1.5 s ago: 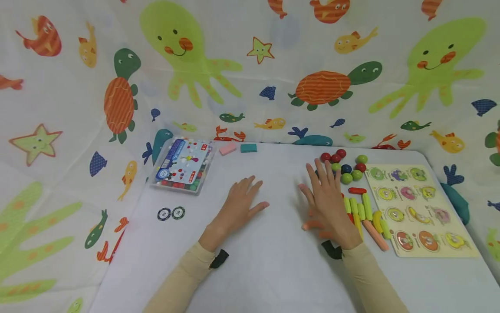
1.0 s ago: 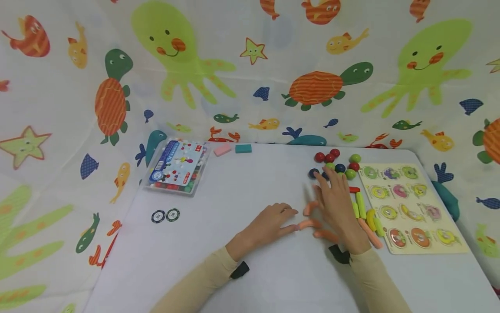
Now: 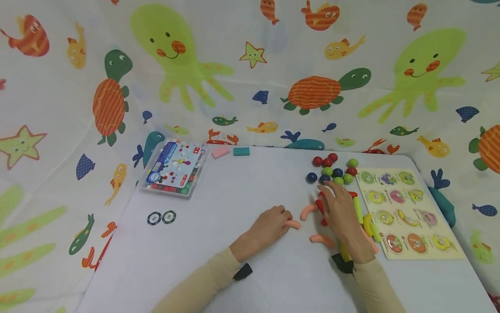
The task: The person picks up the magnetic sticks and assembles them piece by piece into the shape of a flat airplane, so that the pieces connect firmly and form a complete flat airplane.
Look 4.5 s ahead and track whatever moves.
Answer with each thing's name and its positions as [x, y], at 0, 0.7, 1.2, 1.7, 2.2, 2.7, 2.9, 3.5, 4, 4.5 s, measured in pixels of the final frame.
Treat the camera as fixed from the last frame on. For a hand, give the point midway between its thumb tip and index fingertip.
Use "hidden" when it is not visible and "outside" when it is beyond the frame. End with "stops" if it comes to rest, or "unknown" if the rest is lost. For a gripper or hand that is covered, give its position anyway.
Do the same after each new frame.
pink curved magnetic stick: [292, 224] [229, 200] stops
pink curved magnetic stick: [307, 210] [305, 212] [297, 208] [267, 194] [252, 196] [249, 197] stops
left hand: [286, 225] [226, 202] stops
right hand: [315, 195] [306, 211] [299, 212] [266, 197] [250, 200] [247, 200] stops

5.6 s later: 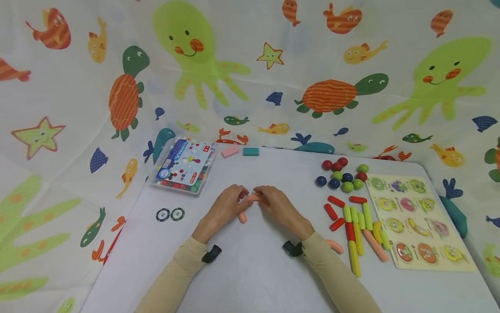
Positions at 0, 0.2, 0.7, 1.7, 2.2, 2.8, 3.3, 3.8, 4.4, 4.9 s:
short red magnetic stick: [336, 201] [336, 201] [335, 201] [334, 200] [331, 187] [278, 197] [271, 199] stops
right hand: [252, 196] [261, 191] [319, 183] [332, 202] [327, 190] [275, 200] [267, 201] [264, 200] stops

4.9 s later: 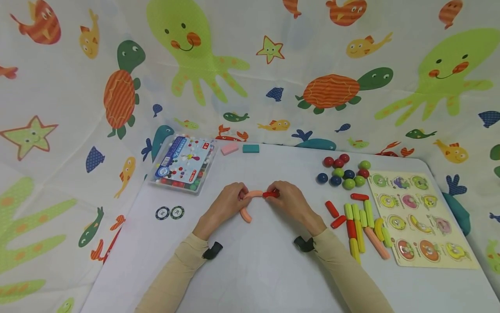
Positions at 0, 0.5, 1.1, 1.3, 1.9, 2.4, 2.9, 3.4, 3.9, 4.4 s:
short red magnetic stick: [332, 209] [332, 209] [332, 209] [332, 208] [331, 208] [331, 202] [287, 205] [267, 218] stops
left hand: [245, 199] [246, 198] [246, 199] [249, 207] [253, 219] [253, 222] [253, 221] [253, 219] [253, 220] [251, 194]
right hand: [263, 197] [262, 196] [272, 190] [293, 184] [326, 206] [324, 203] [281, 207] [259, 222] [259, 221] [275, 201]

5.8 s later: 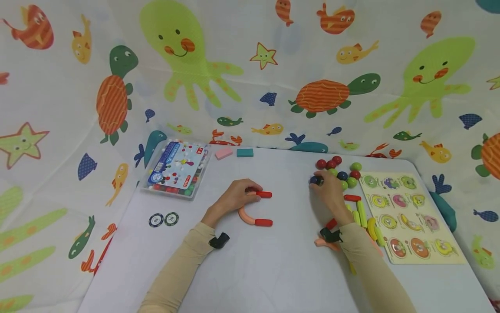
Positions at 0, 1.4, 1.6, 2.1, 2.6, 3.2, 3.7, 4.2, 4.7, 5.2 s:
dark blue magnetic ball: [316, 181] [276, 193] stops
dark blue magnetic ball: [328, 182] [328, 182] [328, 182] [328, 183] [327, 183] [328, 182] [324, 176] [296, 184] [283, 211] [278, 220]
left hand: [256, 195] [255, 195] [255, 195] [254, 192] [259, 214] [261, 225] stops
right hand: [309, 179] [270, 195] [271, 195] [295, 173] [327, 172] [322, 179] [319, 174] [293, 184] [279, 213] [275, 222]

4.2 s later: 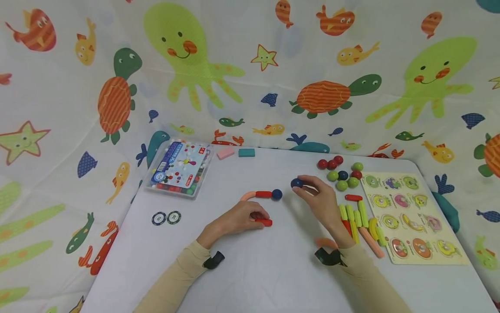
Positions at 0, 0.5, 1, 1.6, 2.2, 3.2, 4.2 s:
short red magnetic stick: [334, 222] [334, 222] [334, 222] [334, 222] [334, 222] [334, 222] [316, 193]
dark blue magnetic ball: [297, 183] [283, 211] [279, 220] [278, 221] [279, 222] [273, 223] [273, 223]
left hand: [262, 224] [262, 224] [262, 224] [262, 224] [250, 195] [246, 197] [243, 198]
right hand: [294, 184] [279, 213] [275, 222] [272, 223] [273, 221] [326, 220] [309, 194]

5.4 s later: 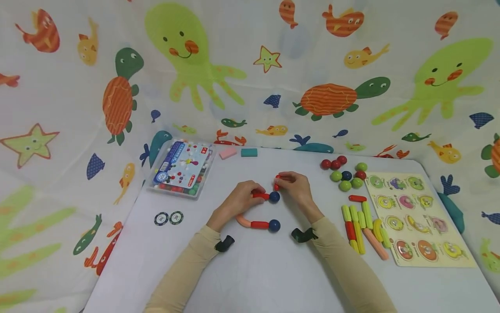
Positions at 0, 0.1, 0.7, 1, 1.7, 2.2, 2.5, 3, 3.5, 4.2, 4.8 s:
green magnetic ball: [345, 186] [345, 186] [345, 186] [345, 186] [345, 186] [345, 186] [344, 186] [344, 183] [333, 170] [276, 171] [274, 175]
left hand: [260, 198] [260, 198] [260, 198] [258, 202] [258, 201] [258, 190] [265, 189] [270, 189] stops
right hand: [273, 178] [273, 178] [271, 180] [269, 183] [286, 174] [340, 168] [340, 177] [338, 182] [328, 167] [271, 170] [269, 173]

